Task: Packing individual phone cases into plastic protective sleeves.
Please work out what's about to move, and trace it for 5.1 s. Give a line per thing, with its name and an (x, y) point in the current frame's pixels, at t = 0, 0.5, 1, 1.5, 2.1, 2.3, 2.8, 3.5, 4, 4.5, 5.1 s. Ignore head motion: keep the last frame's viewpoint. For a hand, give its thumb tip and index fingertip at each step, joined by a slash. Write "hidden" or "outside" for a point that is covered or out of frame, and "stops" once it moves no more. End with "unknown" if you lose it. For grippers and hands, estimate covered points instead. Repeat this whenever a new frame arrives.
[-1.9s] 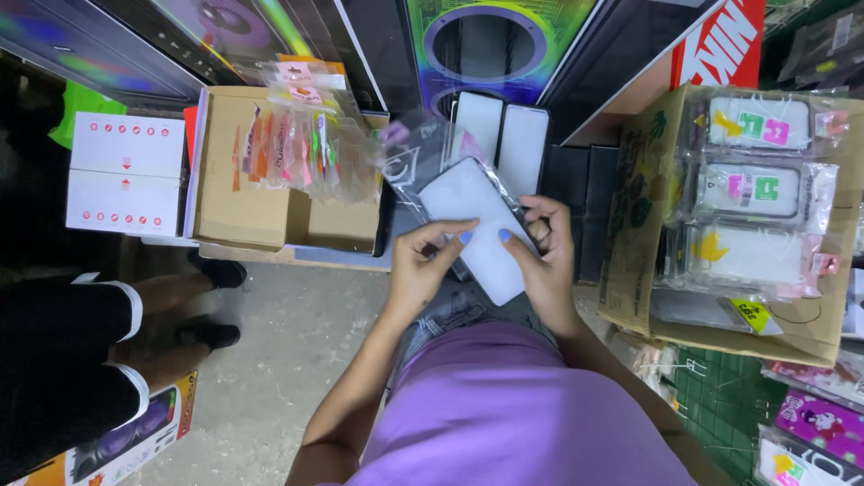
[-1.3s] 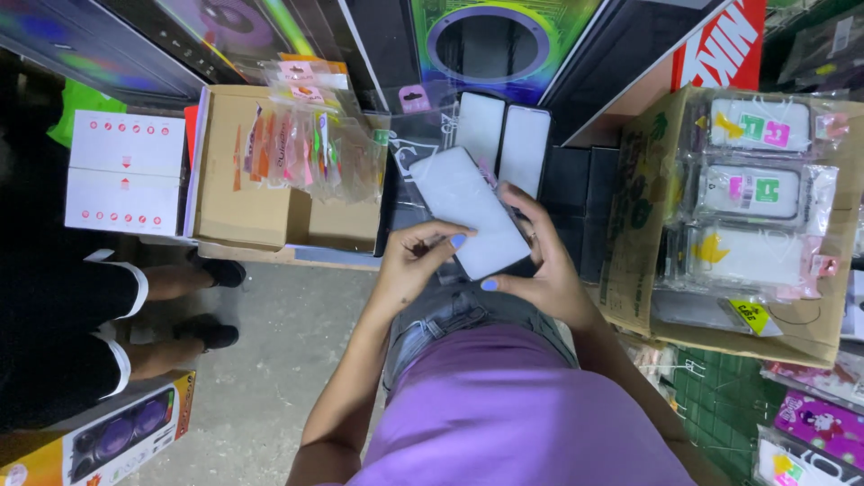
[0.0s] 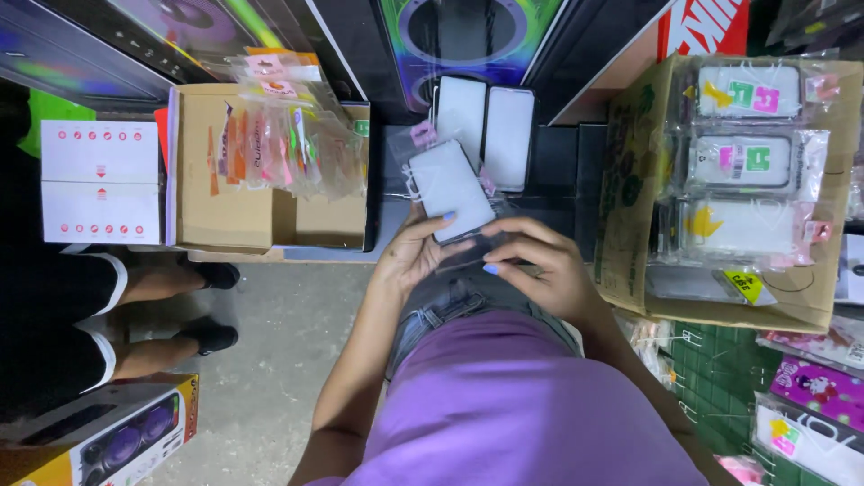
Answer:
black-rimmed phone case with white insert: (451, 190) (477, 174) (578, 188) (653, 220) (742, 290) hidden hidden hidden hidden hidden hidden
clear plastic sleeve with pink tab: (448, 193) (471, 162) (582, 169) (663, 203) (751, 289) hidden hidden hidden hidden hidden hidden
black-rimmed phone case with white insert: (509, 138) (509, 138) (509, 138) (509, 138) (509, 138) (509, 138) (509, 138) (504, 136) (510, 139) (523, 124) (465, 136)
clear plastic sleeve with pink tab and white print: hidden hidden hidden hidden hidden hidden hidden hidden hidden (315, 163) (427, 159)
left hand: (445, 217)/(447, 192) (475, 235)/(449, 164) (550, 259)/(538, 172) (606, 282)/(622, 204) (605, 239)/(617, 226) (587, 237)/(598, 224) (506, 219)/(514, 202) (389, 221)/(384, 200) (355, 218)/(328, 189) (327, 202)/(321, 199) (402, 168)/(393, 151)
right hand: (494, 271)/(490, 260) (521, 262)/(528, 241) (600, 260)/(612, 259) (640, 281)/(659, 276) (733, 299)/(737, 299) (703, 270)/(706, 274) (696, 248)/(702, 251) (485, 165)/(538, 133) (503, 151)/(528, 140) (519, 148)/(520, 130) (458, 187)/(458, 145)

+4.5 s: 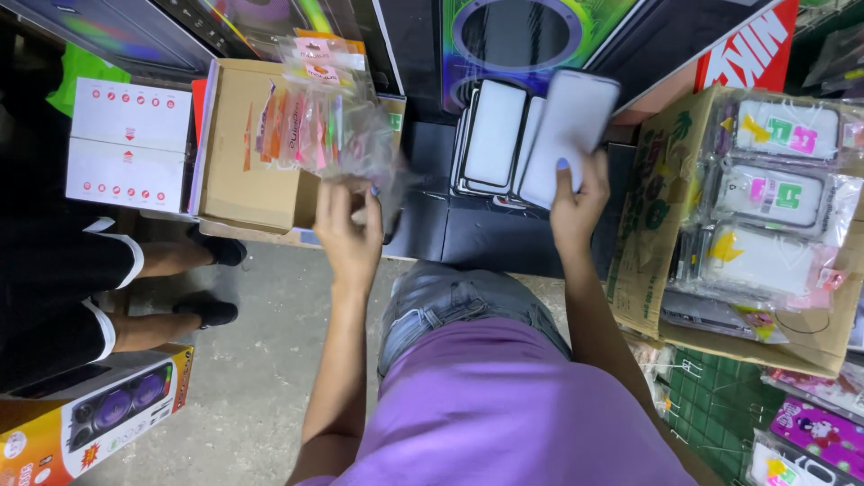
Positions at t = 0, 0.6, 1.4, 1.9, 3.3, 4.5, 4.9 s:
black-rimmed phone case with white insert: (568, 139) (513, 143) (610, 128) (592, 146) (551, 162) (579, 153) (511, 265)
clear plastic sleeve with pink tab and white print: (362, 151) (475, 161) (624, 110) (602, 126) (559, 147) (562, 145) (460, 93)
clear plastic sleeve with barcode and yellow sticker: hidden (467, 230) (420, 233) (365, 184) (375, 214) stops
left hand: (368, 191)/(362, 187) (451, 167)/(446, 150) (427, 242)/(430, 231) (387, 224)/(388, 212) (505, 228)/(490, 208) (490, 247)/(496, 220) (454, 205)/(436, 157)
right hand: (561, 162)/(566, 144) (499, 193)/(505, 152) (605, 151)/(606, 143) (591, 167)/(588, 162) (545, 189)/(544, 185) (584, 180)/(578, 167) (536, 271)/(538, 187)

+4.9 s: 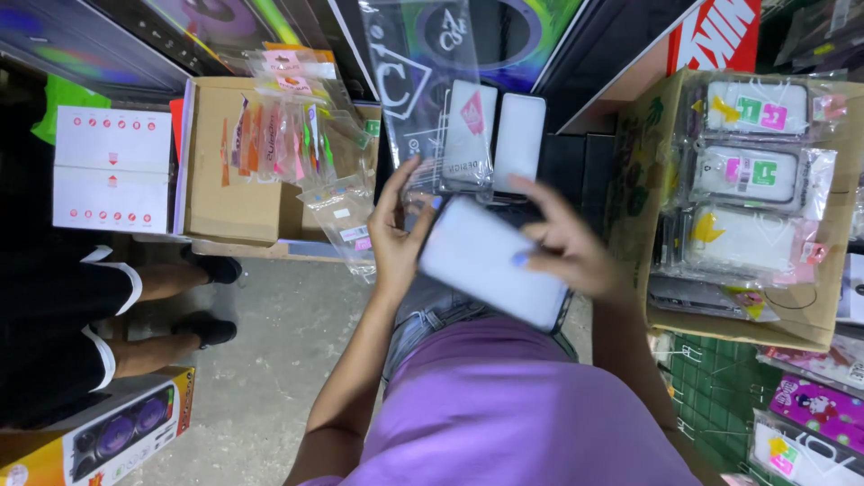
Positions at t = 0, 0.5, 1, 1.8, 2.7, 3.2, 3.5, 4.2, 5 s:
black-rimmed phone case with white insert: (494, 262) (491, 237) (491, 253) (490, 226) (433, 201) (452, 159) (460, 143) (465, 146) (478, 168)
clear plastic sleeve with pink tab and white print: (429, 94) (406, 89) (424, 90) (486, 103) (410, 144) (445, 142) (459, 128) (463, 140) (479, 153)
left hand: (434, 206)/(411, 160) (423, 210)/(417, 175) (425, 210)/(431, 188) (441, 219)/(419, 184) (400, 207)/(415, 193) (450, 246)/(467, 223) (449, 239)/(460, 221) (449, 228)/(463, 207) (466, 230)/(440, 186)
right hand: (521, 266)/(515, 182) (511, 243)/(509, 189) (499, 241)/(497, 189) (505, 210)/(515, 208) (470, 275)/(477, 209) (485, 232)/(511, 178) (483, 232)/(492, 217) (489, 268)/(493, 238) (499, 232)/(527, 205)

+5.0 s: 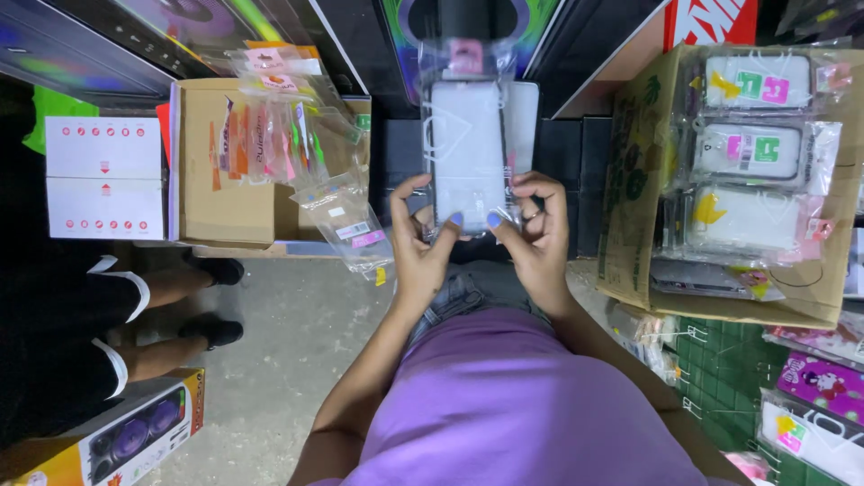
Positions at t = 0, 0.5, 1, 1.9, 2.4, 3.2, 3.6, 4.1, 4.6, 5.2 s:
black-rimmed phone case with white insert: (467, 155) (502, 149) (660, 180) hidden hidden hidden hidden hidden hidden hidden
clear plastic sleeve with pink tab and white print: (467, 139) (509, 128) (673, 170) hidden hidden hidden hidden hidden hidden hidden
black-rimmed phone case with white insert: (521, 126) (521, 126) (521, 126) (521, 126) (521, 126) (514, 129) (511, 126) (527, 126) (484, 218) (468, 182)
clear plastic sleeve with barcode and yellow sticker: (343, 219) (343, 219) (343, 219) (359, 212) (415, 195) (383, 149) (362, 156) (353, 124) (363, 98) (425, 110)
left hand: (459, 219)/(430, 175) (468, 222)/(458, 199) (405, 204)/(366, 170) (362, 238)/(338, 230) (400, 224)/(395, 215) (407, 234)/(405, 198) (396, 219)/(390, 195) (397, 203)/(405, 182) (405, 182)/(412, 158) (463, 210)/(474, 191)
right hand: (493, 219)/(519, 190) (501, 206)/(520, 158) (624, 218)/(724, 190) (713, 250)/(732, 256) (484, 218)/(487, 196) (520, 151)/(533, 133) (490, 176)/(540, 131) (529, 150)/(541, 145) (519, 224)/(505, 185) (498, 204)/(516, 169)

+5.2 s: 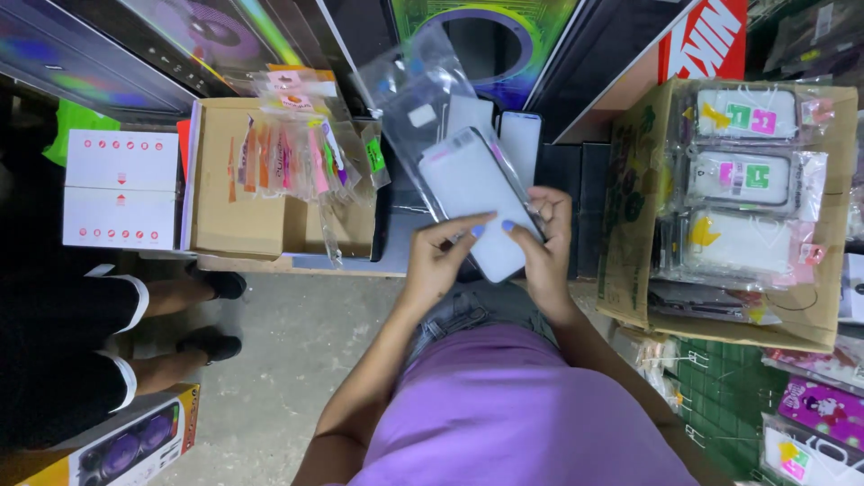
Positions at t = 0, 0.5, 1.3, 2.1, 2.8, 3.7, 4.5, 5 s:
black-rimmed phone case with white insert: (481, 204) (453, 185) (507, 170) (526, 175) (749, 308) hidden hidden hidden
clear plastic sleeve with barcode and yellow sticker: (443, 135) (438, 161) (512, 155) (536, 154) (765, 309) hidden hidden hidden
black-rimmed phone case with white insert: (471, 116) (471, 116) (471, 116) (471, 116) (471, 116) (471, 116) (432, 128) (450, 155)
clear plastic sleeve with magenta 2in1 label: hidden hidden hidden hidden hidden hidden (255, 218) (396, 177)
left hand: (476, 231)/(488, 213) (459, 238)/(472, 223) (487, 254)/(488, 227) (503, 244)/(496, 197) (493, 236)/(491, 187) (366, 231)/(354, 210) (228, 244)/(224, 243) (298, 198)/(311, 191)
right hand: (509, 226)/(527, 194) (478, 261)/(502, 189) (525, 251)/(518, 212) (528, 238)/(561, 190) (719, 311)/(754, 312) (539, 179)/(541, 158) (446, 165)/(480, 114) (503, 181)/(502, 155)

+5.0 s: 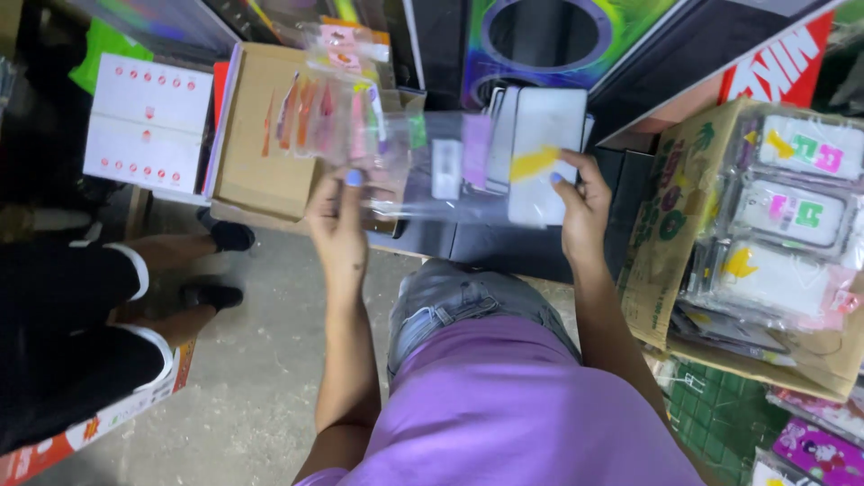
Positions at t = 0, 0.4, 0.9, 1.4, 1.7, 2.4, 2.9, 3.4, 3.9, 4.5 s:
black-rimmed phone case with white insert: (545, 157) (540, 199) (517, 222) (627, 156) (629, 152) (571, 179) (572, 179) (589, 179) (591, 174) (531, 266)
clear plastic sleeve with magenta 2in1 label: (452, 166) (528, 233) (524, 212) (647, 154) (616, 142) (649, 164) (642, 163) (646, 172) (604, 166) (510, 104)
left hand: (350, 174)/(362, 168) (457, 201)/(460, 195) (502, 133)/(532, 98) (555, 242)/(551, 193) (513, 227)/(503, 199) (554, 238)/(558, 200) (545, 236)/(547, 224) (537, 265)/(524, 263) (507, 246)/(521, 211) (473, 193)/(477, 173)
right hand: (554, 183)/(558, 156) (588, 202)/(557, 196) (554, 226)/(537, 208) (639, 191)/(646, 170) (641, 185)/(635, 172) (600, 212)/(598, 191) (595, 207)/(590, 191) (622, 202)/(621, 188) (629, 198)/(621, 187) (551, 269)/(553, 210)

